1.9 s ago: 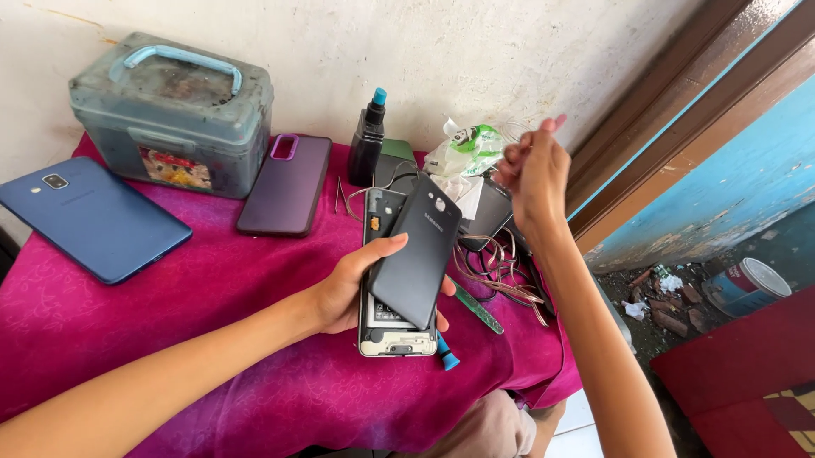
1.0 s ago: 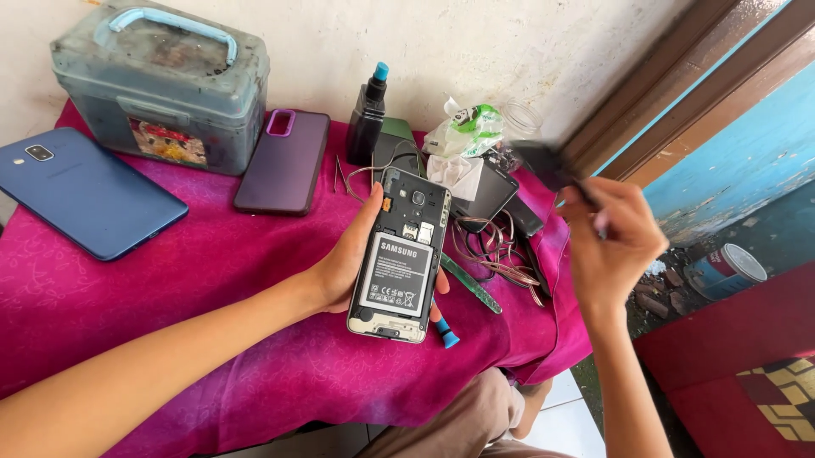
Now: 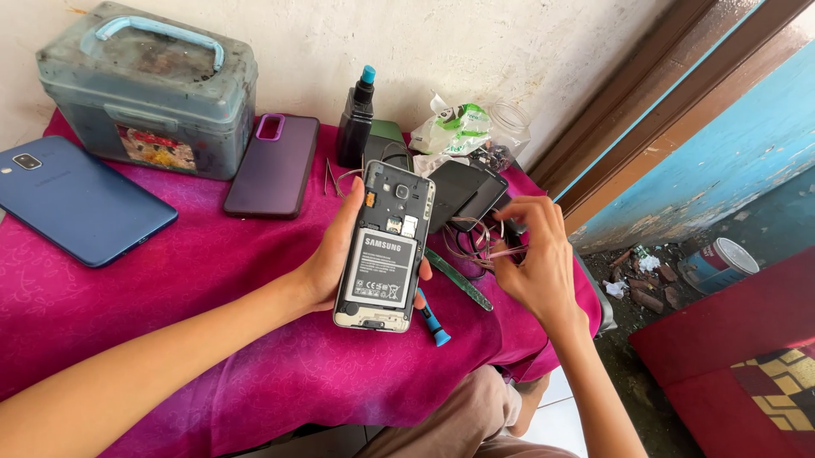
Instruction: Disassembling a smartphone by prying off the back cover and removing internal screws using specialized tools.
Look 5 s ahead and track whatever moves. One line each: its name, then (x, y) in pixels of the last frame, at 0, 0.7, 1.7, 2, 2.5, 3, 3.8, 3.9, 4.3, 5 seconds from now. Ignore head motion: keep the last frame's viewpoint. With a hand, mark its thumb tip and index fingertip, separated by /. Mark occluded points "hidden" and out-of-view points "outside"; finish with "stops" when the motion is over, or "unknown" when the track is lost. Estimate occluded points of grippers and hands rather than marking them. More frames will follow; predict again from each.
opened Samsung smartphone: (385, 247) (390, 250) (350, 177) (362, 210) (362, 220) (360, 217) (360, 218) (357, 216) (358, 213) (370, 214)
black phone back cover: (455, 192) (455, 192) (373, 277) (375, 306) stops
pink tweezers: (504, 253) (459, 260) (397, 289) (387, 316) (425, 262) (409, 243) (407, 252) stops
blue precision screwdriver: (432, 319) (432, 319) (432, 319) (432, 319) (432, 319) (432, 319) (423, 296) (433, 292) (480, 252) (458, 270)
left hand: (357, 180)/(428, 239) (365, 181)/(434, 252) (304, 96)/(408, 151) (345, 139)/(412, 209) (350, 154)/(404, 221) (349, 153)/(400, 214) (342, 157)/(406, 214) (342, 157)/(404, 213) (339, 152)/(402, 209) (345, 150)/(412, 196)
right hand: (502, 245)/(504, 218) (439, 262)/(425, 254) (416, 262)/(397, 257) (409, 282)/(391, 276) (431, 271)/(433, 238) (425, 268)/(428, 254) (427, 319)/(423, 283) (440, 306)/(435, 286) (495, 258)/(500, 242) (462, 239)/(443, 243)

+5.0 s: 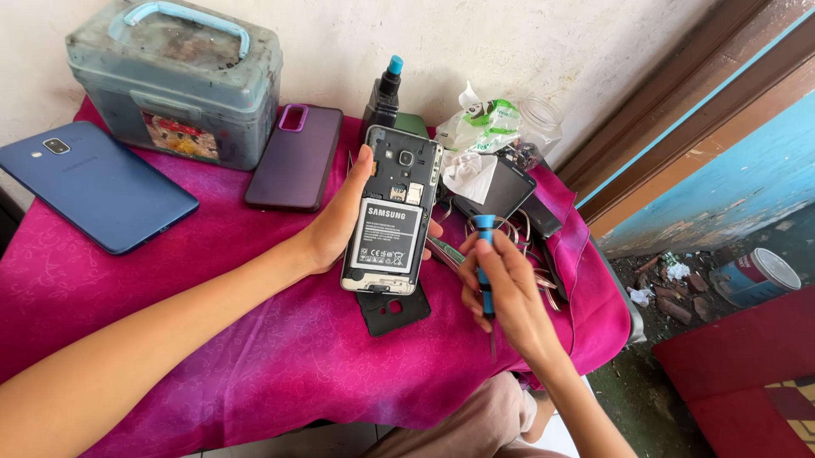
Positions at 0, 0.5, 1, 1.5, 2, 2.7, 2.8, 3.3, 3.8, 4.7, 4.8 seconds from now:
opened Samsung smartphone: (391, 211) (352, 160) (378, 194) (385, 204) (402, 240) stops
black phone back cover: (392, 307) (389, 282) (414, 314) (415, 328) stops
blue precision screwdriver: (485, 277) (445, 273) (455, 291) (457, 250) (461, 235) (531, 200) (525, 204) (498, 206) (494, 194) (472, 170) (485, 163)
left hand: (368, 144)/(435, 193) (306, 95)/(397, 132) (345, 125)/(422, 170) (374, 136)/(423, 188) (448, 234)/(441, 221) (428, 222)/(427, 220) (424, 221)/(423, 219) (425, 219)/(427, 218) (425, 220)/(426, 222) (423, 214)/(422, 215) (424, 215)/(415, 222)
right hand: (486, 240)/(465, 244) (435, 290)/(428, 282) (454, 308)/(443, 278) (450, 257)/(447, 270) (444, 244)/(442, 246) (542, 199)/(530, 189) (537, 202)/(525, 192) (513, 204)/(504, 196) (471, 190)/(485, 182) (459, 186)/(461, 167) (470, 181)/(484, 142)

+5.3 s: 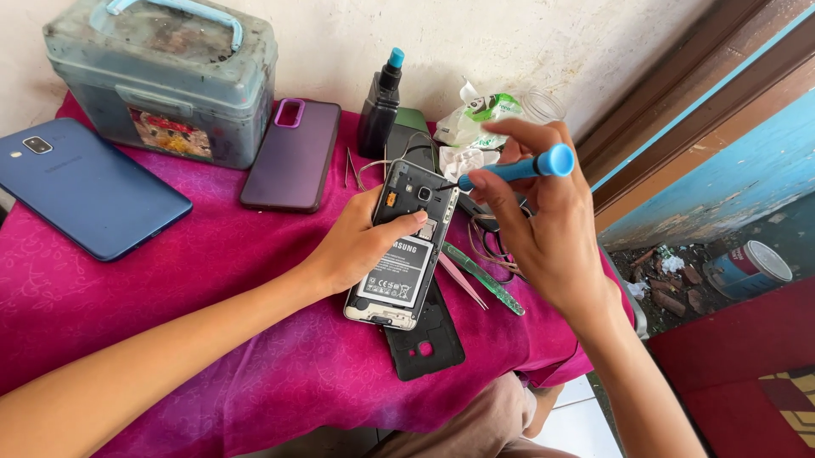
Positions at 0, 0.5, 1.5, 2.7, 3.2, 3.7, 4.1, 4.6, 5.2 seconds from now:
opened Samsung smartphone: (401, 244) (402, 246) (402, 246) (403, 238) (402, 217) (397, 218) (401, 228) (403, 232) (404, 234)
blue precision screwdriver: (509, 172) (516, 183) (513, 188) (531, 189) (539, 210) (531, 215) (547, 215) (551, 220) (543, 223)
left hand: (427, 216)/(421, 219) (427, 216)/(418, 222) (427, 216)/(420, 220) (423, 207)/(430, 192) (432, 182)/(440, 120) (429, 190)/(435, 126) (434, 203)/(444, 141) (437, 207)/(448, 140) (438, 210)/(449, 142)
right hand: (478, 172)/(491, 130) (490, 176)/(495, 144) (486, 188)/(507, 153) (512, 187)/(531, 169) (530, 216)/(530, 205) (515, 233)/(521, 197) (526, 231)/(531, 202) (523, 225)/(533, 207) (519, 229)/(542, 223)

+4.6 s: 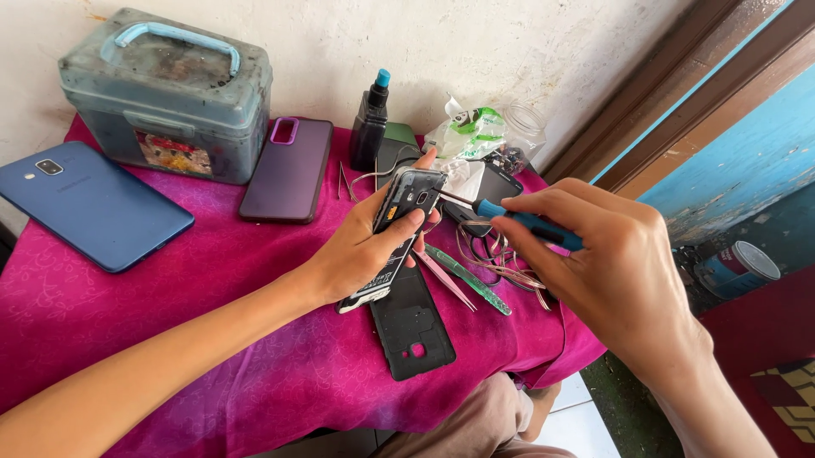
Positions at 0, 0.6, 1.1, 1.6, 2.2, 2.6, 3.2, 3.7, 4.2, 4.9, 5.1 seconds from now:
blue precision screwdriver: (522, 221) (517, 225) (517, 229) (516, 230) (512, 231) (515, 234) (514, 235) (520, 237) (520, 237) (521, 193) (503, 191)
left hand: (423, 214)/(431, 152) (424, 216)/(432, 155) (424, 218)/(429, 155) (425, 219)/(431, 156) (424, 219)/(426, 152) (425, 223)/(431, 158) (426, 225)/(431, 158) (426, 224)/(430, 158) (425, 225)/(430, 159) (431, 211)/(438, 210) (433, 213)/(434, 216)
right hand: (497, 227)/(506, 211) (497, 231)/(516, 225) (496, 233)/(507, 221) (499, 229)/(502, 221) (495, 226)/(503, 223) (501, 234)/(501, 221) (498, 235)/(500, 225) (502, 236)/(507, 226) (502, 235)/(507, 227) (452, 216)/(475, 179) (439, 203)/(453, 186)

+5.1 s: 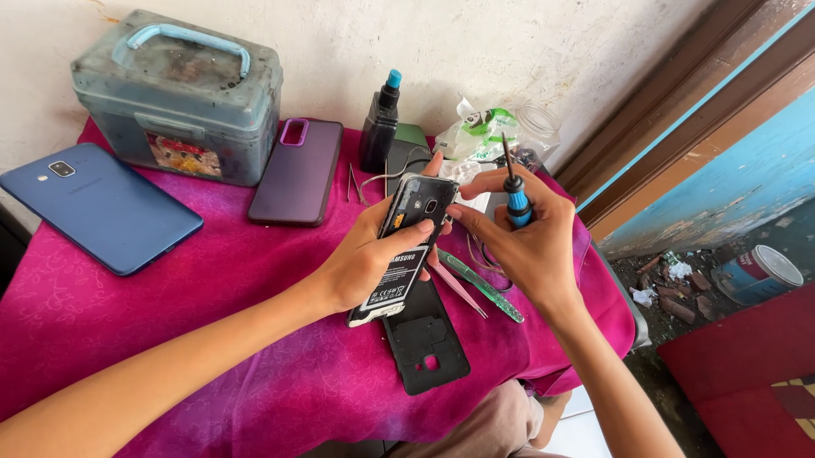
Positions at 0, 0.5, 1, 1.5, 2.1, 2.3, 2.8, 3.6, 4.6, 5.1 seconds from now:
opened Samsung smartphone: (402, 248) (404, 251) (403, 253) (402, 252) (414, 223) (419, 211) (421, 216) stops
blue precision screwdriver: (516, 196) (498, 203) (468, 220) (473, 220) (510, 220) (523, 202) (525, 246) (530, 253) (542, 262) (556, 252)
left hand: (443, 220)/(444, 222) (441, 228)/(451, 220) (441, 229)/(452, 220) (441, 228)/(448, 226) (444, 232)/(456, 159) (438, 229)/(456, 160) (438, 236)/(459, 168) (437, 237)/(454, 169) stops
right hand: (449, 207)/(464, 190) (446, 204)/(453, 200) (460, 209)/(451, 200) (459, 216)/(458, 208) (458, 203)/(470, 199) (472, 206)/(484, 203) (511, 242)/(496, 219) (502, 253)/(497, 233) (501, 257)/(496, 236) (528, 250)/(516, 233)

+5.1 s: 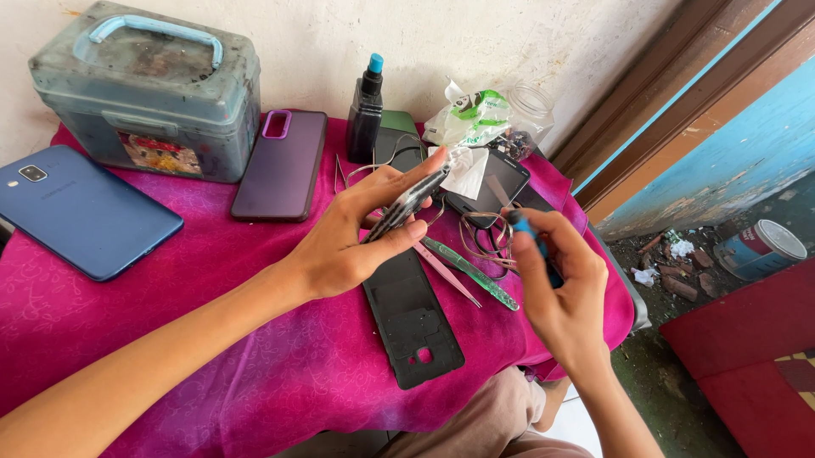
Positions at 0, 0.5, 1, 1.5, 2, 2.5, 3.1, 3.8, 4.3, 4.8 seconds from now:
opened Samsung smartphone: (404, 209) (379, 223) (388, 225) (387, 230) (392, 249) (387, 247) (386, 243) (389, 247) stops
pink tweezers: (444, 272) (444, 272) (437, 268) (472, 231) (535, 231) (509, 209) (528, 205) (515, 208) (523, 215) (532, 215)
blue precision screwdriver: (530, 237) (471, 234) (459, 259) stops
left hand: (422, 226)/(435, 154) (409, 199)/(427, 162) (419, 220)/(438, 160) (424, 223)/(439, 156) (428, 230)/(450, 202) (426, 224)/(441, 215) (422, 223)/(437, 217) (421, 231)/(446, 190) (427, 236)/(454, 199) (425, 237)/(452, 201)
right hand: (518, 236)/(505, 218) (466, 241)/(466, 224) (450, 293)/(462, 291) (504, 273)/(497, 269) (488, 226)/(506, 214) (471, 227)/(484, 199) (485, 218)/(511, 206) (463, 210)/(492, 205) (460, 213)/(488, 211) (458, 210)/(483, 209)

